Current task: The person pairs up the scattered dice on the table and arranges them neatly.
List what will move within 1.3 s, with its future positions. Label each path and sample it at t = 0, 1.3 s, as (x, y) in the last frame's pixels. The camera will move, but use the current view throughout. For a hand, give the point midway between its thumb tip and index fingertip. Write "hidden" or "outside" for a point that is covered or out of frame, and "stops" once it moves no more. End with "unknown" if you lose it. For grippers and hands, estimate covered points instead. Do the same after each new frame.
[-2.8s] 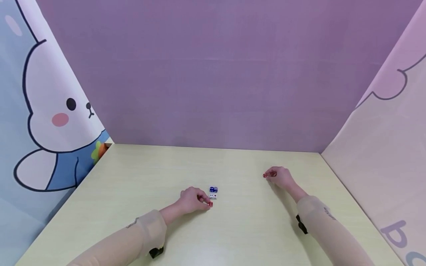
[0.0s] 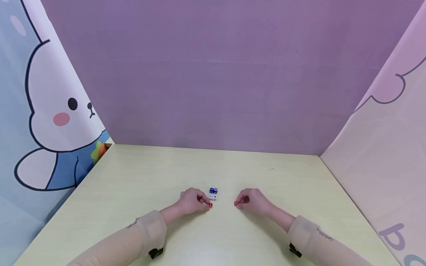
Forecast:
small red die: (236, 203) (215, 205)
right hand: (236, 206) (215, 208)

